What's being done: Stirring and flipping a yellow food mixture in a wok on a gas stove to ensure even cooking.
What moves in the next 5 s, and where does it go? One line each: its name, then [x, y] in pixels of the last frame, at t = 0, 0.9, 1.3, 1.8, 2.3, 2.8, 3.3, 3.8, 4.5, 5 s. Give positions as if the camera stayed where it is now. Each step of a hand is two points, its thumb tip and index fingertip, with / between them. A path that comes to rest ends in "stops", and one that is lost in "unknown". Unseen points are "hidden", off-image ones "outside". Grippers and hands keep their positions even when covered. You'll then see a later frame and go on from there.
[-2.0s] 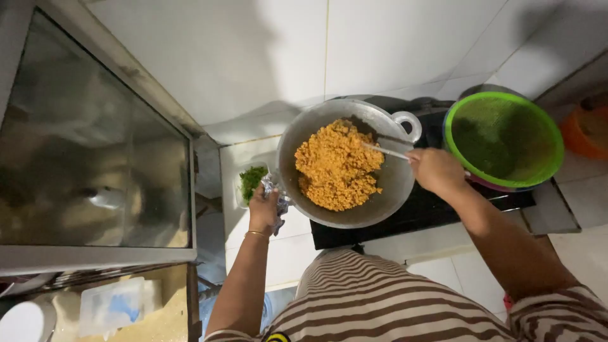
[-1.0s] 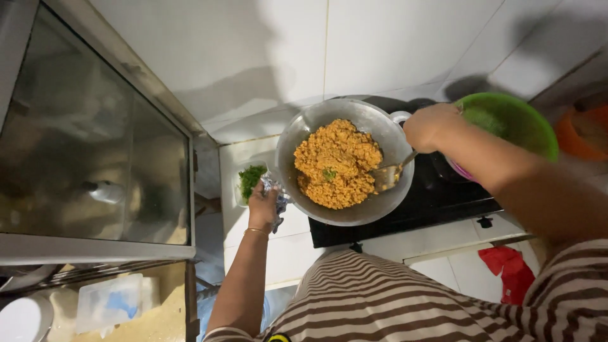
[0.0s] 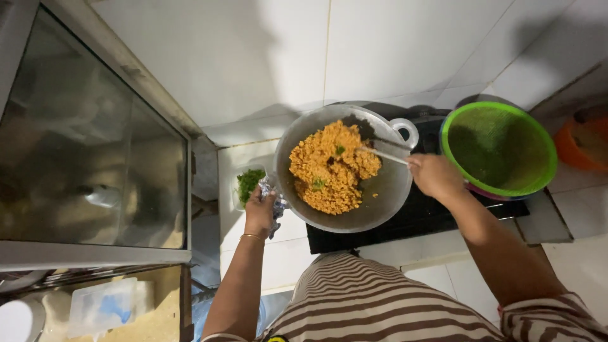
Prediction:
metal spatula: [388, 157] [397, 146] [376, 149] [387, 163] [405, 144] [391, 159] [370, 169] [385, 174] [410, 173] [390, 173]
right hand: [411, 167]/[405, 163] [416, 131]/[421, 146] [390, 156]/[395, 165] [409, 169]/[405, 166] [437, 144]/[439, 156] [408, 149]/[414, 158] [385, 172]/[382, 171] [410, 182]/[405, 181] [441, 162]/[453, 175] [409, 172]/[418, 184]

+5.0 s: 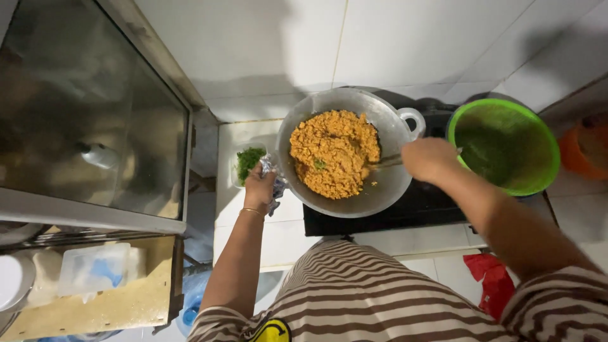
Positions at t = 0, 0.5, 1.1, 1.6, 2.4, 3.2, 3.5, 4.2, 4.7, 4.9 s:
metal spatula: [393, 160] [359, 159] [387, 162] [415, 165] [357, 164] [390, 175] [399, 171] [370, 178] [391, 181] [415, 169]
right hand: [413, 160]/[420, 174] [373, 167]/[368, 165] [414, 175]/[412, 175] [453, 157]/[447, 165] [373, 170]/[370, 172] [419, 191]/[417, 190] [434, 194]/[430, 193] [399, 192]/[391, 191] [422, 180]/[421, 189] [459, 163]/[448, 176]

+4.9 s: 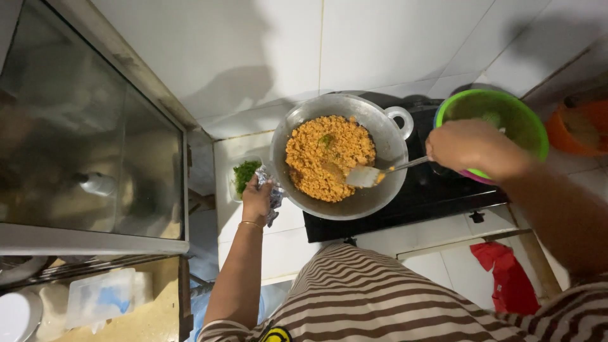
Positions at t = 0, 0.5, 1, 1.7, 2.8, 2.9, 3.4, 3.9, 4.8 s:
metal spatula: [407, 165] [371, 176] [354, 175] [381, 170] [342, 175] [347, 174] [376, 181] [372, 191] [347, 174]
right hand: [447, 155]/[439, 169] [390, 175]/[396, 181] [372, 180]/[371, 179] [414, 192]/[408, 191] [362, 176]/[363, 186] [368, 182]/[368, 186] [406, 196]/[402, 198] [408, 196]/[403, 197] [379, 188]/[377, 189]

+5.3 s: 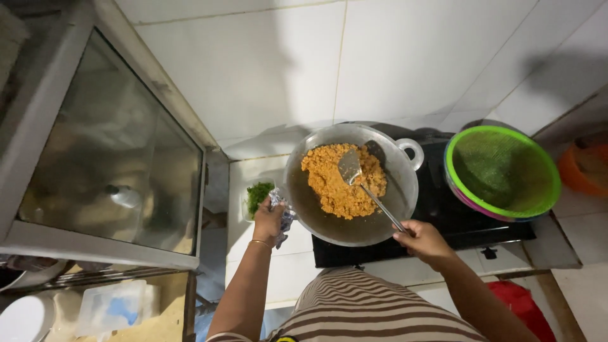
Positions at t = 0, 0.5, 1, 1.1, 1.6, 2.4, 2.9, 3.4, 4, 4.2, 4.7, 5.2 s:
metal spatula: [372, 197] [380, 198] [382, 198] [382, 198] [381, 198] [383, 197] [384, 197] [375, 200] [361, 207] [350, 210] [386, 197] [381, 195]
right hand: [395, 234]/[396, 228] [401, 234]/[401, 223] [406, 232]/[404, 218] [406, 232]/[404, 218] [406, 232]/[401, 217] [409, 231]/[407, 219] [410, 229]/[409, 218] [405, 230]/[403, 218] [400, 237]/[393, 223] [392, 239]/[384, 224] [414, 228]/[409, 211] [404, 226]/[398, 216]

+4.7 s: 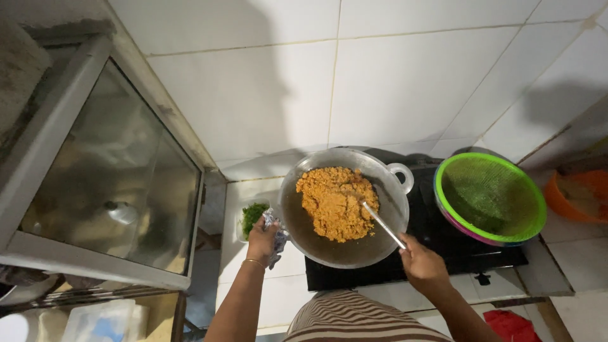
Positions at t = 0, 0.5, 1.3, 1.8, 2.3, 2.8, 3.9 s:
metal spatula: [377, 219] [372, 218] [372, 223] [384, 165] [376, 160] [373, 172] [359, 146]
right hand: [404, 250]/[399, 233] [395, 249]/[390, 239] [397, 256]/[391, 241] [409, 176]/[406, 177] [395, 158]/[397, 170] [391, 171]/[386, 175] [376, 142]/[377, 147]

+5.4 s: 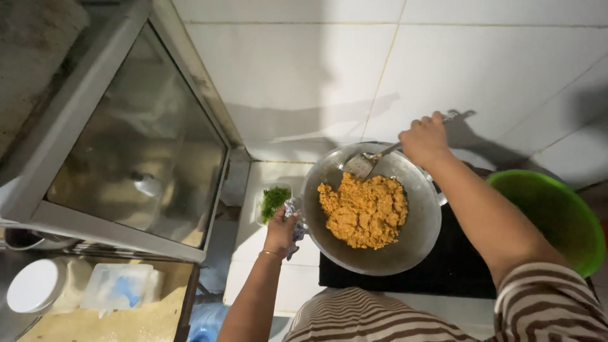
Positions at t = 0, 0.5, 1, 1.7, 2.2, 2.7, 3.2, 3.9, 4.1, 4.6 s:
metal spatula: [391, 149] [398, 165] [381, 140] [380, 174] [443, 163] [440, 205] [397, 216] [410, 212] [408, 214] [439, 204]
right hand: [409, 139]/[409, 144] [417, 160]/[413, 160] [393, 131]/[394, 134] [392, 166]/[391, 168] [482, 168]/[458, 158] [455, 183]/[457, 194] [415, 223]/[410, 235] [428, 227]/[430, 227] [434, 227]/[432, 228] [462, 203]/[471, 223]

